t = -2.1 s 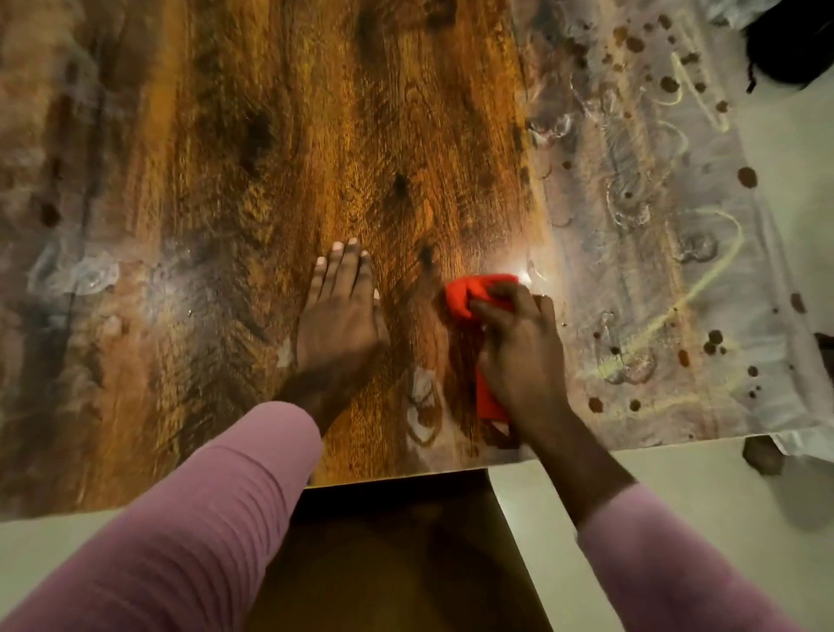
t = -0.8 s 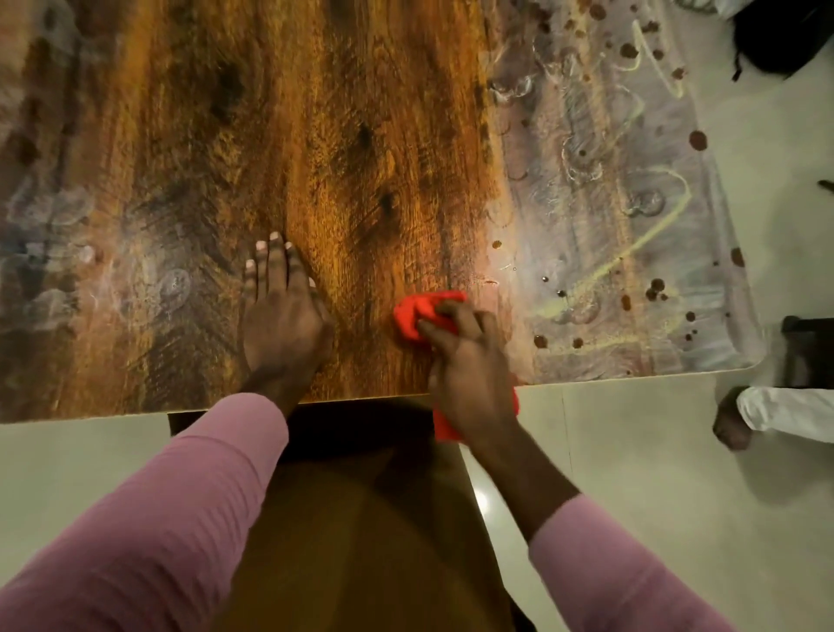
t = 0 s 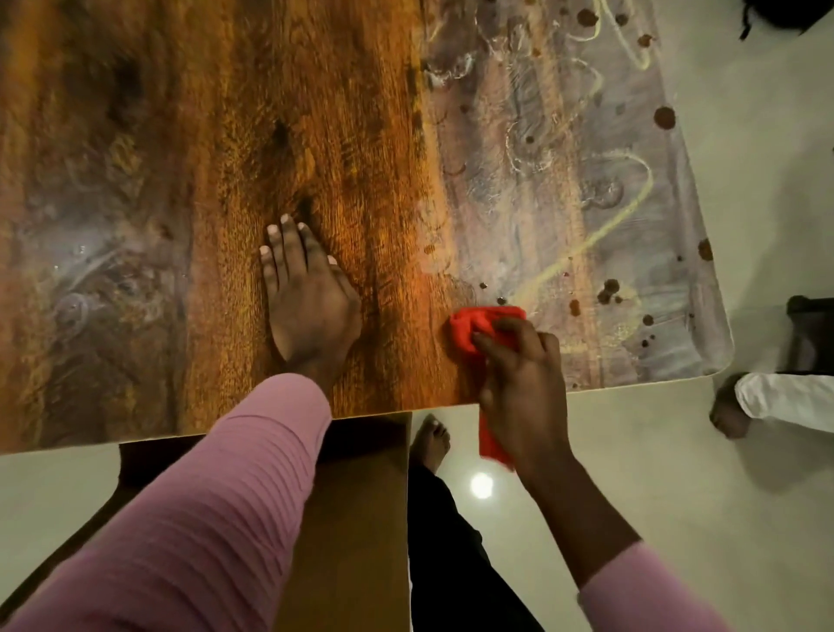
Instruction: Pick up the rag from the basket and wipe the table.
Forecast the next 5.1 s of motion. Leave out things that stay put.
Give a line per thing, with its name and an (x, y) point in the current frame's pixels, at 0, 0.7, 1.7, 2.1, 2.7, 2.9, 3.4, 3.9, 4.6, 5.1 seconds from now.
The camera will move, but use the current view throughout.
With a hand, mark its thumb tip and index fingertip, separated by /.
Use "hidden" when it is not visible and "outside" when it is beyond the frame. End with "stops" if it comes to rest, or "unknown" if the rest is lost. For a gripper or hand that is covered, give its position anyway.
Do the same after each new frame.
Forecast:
red rag: (482, 341) (450, 278) (477, 191) (467, 219) (472, 156) (444, 84) (473, 52) (486, 47) outside outside
left hand: (325, 260)/(292, 225) (324, 261)/(292, 223) (325, 260)/(292, 223) (328, 257)/(298, 227) (367, 120)/(338, 95) (367, 115)/(333, 89) (368, 116)/(334, 87) (369, 114)/(335, 85) (373, 111)/(336, 92) (396, 19)/outside
right hand: (485, 376)/(471, 329) (449, 309)/(435, 267) (487, 203)/(480, 167) (479, 226)/(469, 196) (484, 169)/(473, 136) (443, 98)/(440, 66) (480, 66)/(467, 35) (500, 54)/(484, 21) outside outside

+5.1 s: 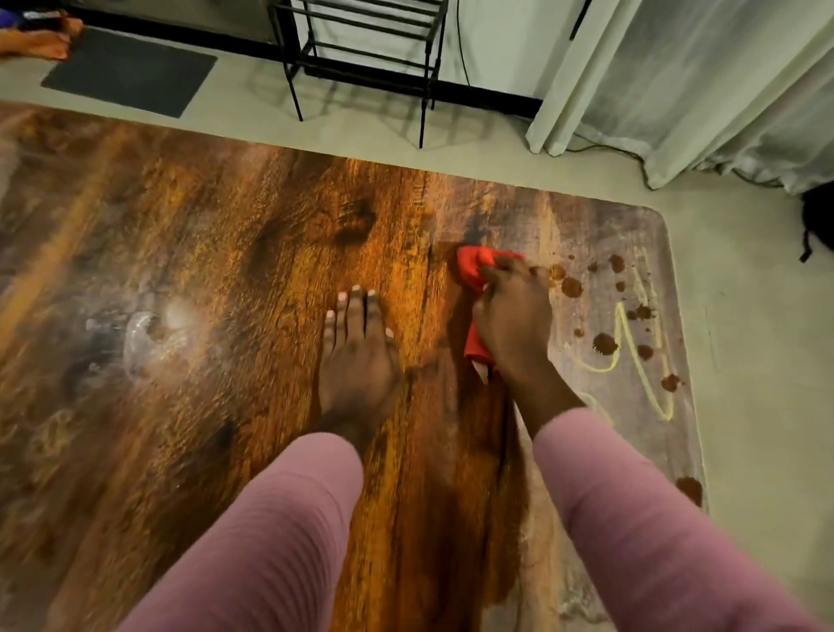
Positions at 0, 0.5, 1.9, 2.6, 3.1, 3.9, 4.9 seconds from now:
red rag: (480, 281) (456, 269) (505, 240) (540, 229) (568, 248) (545, 221) (553, 305)
left hand: (387, 327)/(367, 285) (390, 328)/(368, 287) (393, 328)/(369, 289) (456, 294)/(440, 253) (495, 291)/(476, 250) (495, 292)/(476, 252) (489, 295)/(475, 254)
right hand: (491, 291)/(484, 264) (466, 271)/(455, 244) (519, 238)/(504, 209) (554, 225)/(548, 199) (584, 248)/(570, 219) (559, 222)/(551, 201) (564, 311)/(561, 280)

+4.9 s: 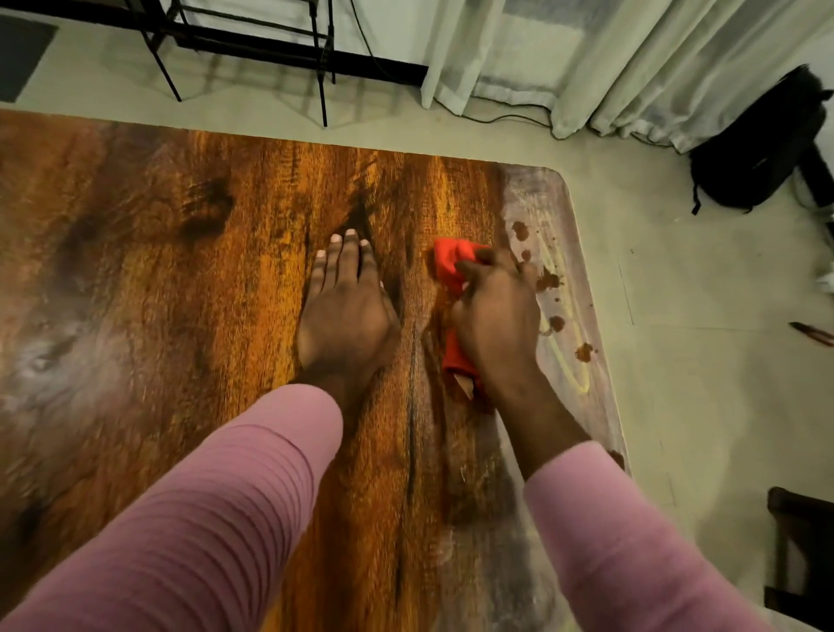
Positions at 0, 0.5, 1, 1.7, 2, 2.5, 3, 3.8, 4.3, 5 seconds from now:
red rag: (456, 284) (473, 339) (483, 395) (463, 422) (447, 557) outside outside outside outside outside
left hand: (380, 281)/(360, 235) (377, 284)/(359, 236) (378, 288)/(360, 241) (322, 517)/(304, 452) (326, 525)/(308, 456) (326, 525)/(310, 458) (326, 529)/(310, 458) outside outside outside
right hand: (467, 290)/(461, 255) (484, 340)/(477, 304) (494, 401)/(483, 360) (468, 445)/(462, 393) (461, 584)/(443, 531) outside outside outside outside outside

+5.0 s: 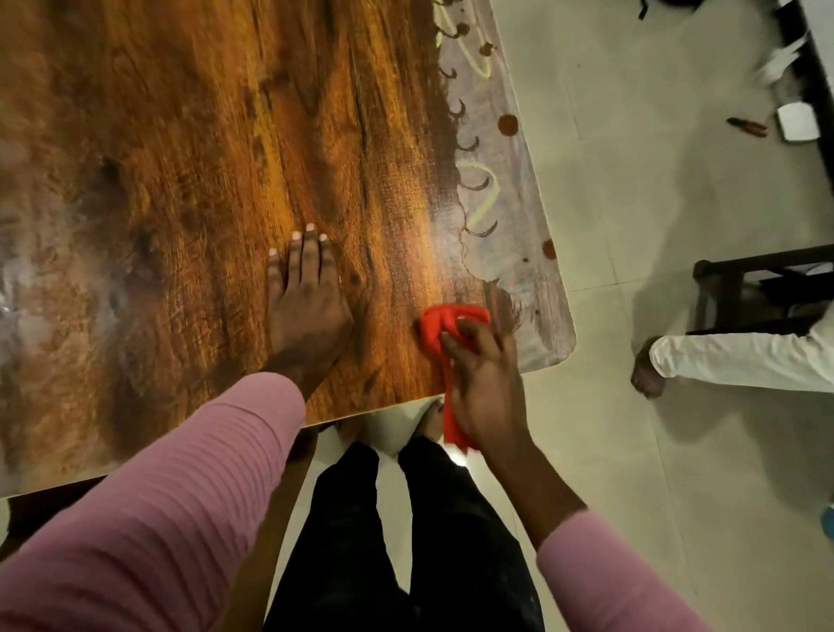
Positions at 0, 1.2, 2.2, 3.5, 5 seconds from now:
red rag: (451, 347) (544, 339) (464, 261) (490, 188) (444, 32)
left hand: (334, 279)/(316, 238) (404, 233)/(374, 203) (404, 236)/(373, 205) (404, 225)/(373, 203) (383, 106)/(349, 81)
right hand: (455, 367)/(441, 333) (555, 359)/(538, 327) (477, 292)/(456, 260) (500, 212)/(491, 183) (444, 49)/(435, 21)

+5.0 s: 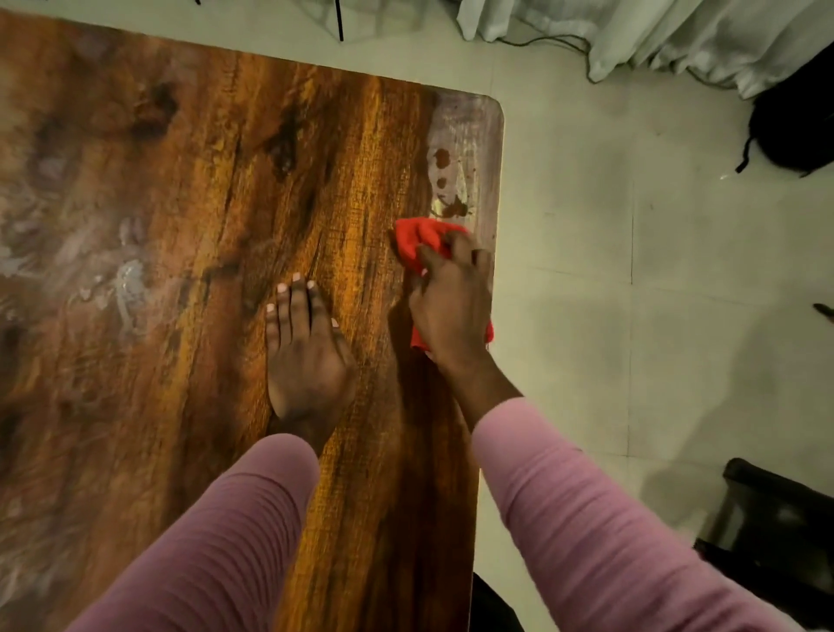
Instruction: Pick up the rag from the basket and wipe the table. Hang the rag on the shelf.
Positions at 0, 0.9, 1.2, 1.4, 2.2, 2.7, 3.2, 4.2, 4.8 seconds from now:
red rag: (425, 255) (479, 216) (428, 207) (470, 202) (468, 117) (490, 123) (487, 210) (475, 406) (460, 615)
left hand: (329, 322)/(304, 284) (332, 317)/(307, 285) (380, 230)/(358, 194) (379, 228)/(358, 192) (380, 227)/(358, 191) (380, 229)/(358, 196) (382, 231)/(358, 192) (392, 273)/(381, 232) (352, 486)/(351, 434)
right hand: (418, 275)/(420, 240) (488, 232)/(478, 198) (440, 226)/(421, 196) (482, 218)/(470, 189) (481, 113)/(484, 93) (504, 124)/(497, 96) (493, 208)/(489, 180) (476, 424)/(473, 389) outside/(463, 598)

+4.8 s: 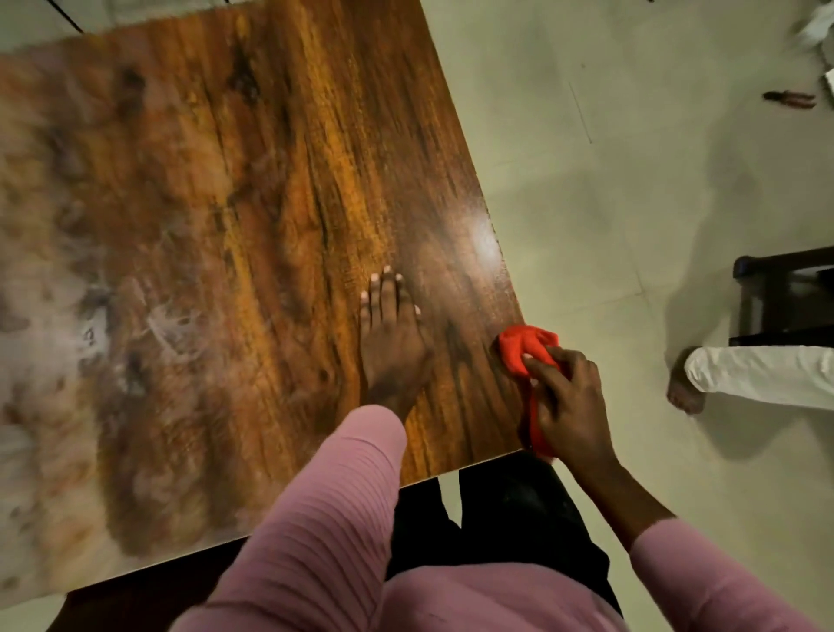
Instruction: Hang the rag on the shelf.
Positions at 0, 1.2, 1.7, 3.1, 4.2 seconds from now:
red rag: (529, 367) (716, 224) (677, 44) outside outside
left hand: (410, 308)/(392, 277) (643, 258)/(601, 217) (588, 93)/(547, 64) outside outside
right hand: (541, 384)/(527, 356) (728, 187)/(708, 169) outside outside outside

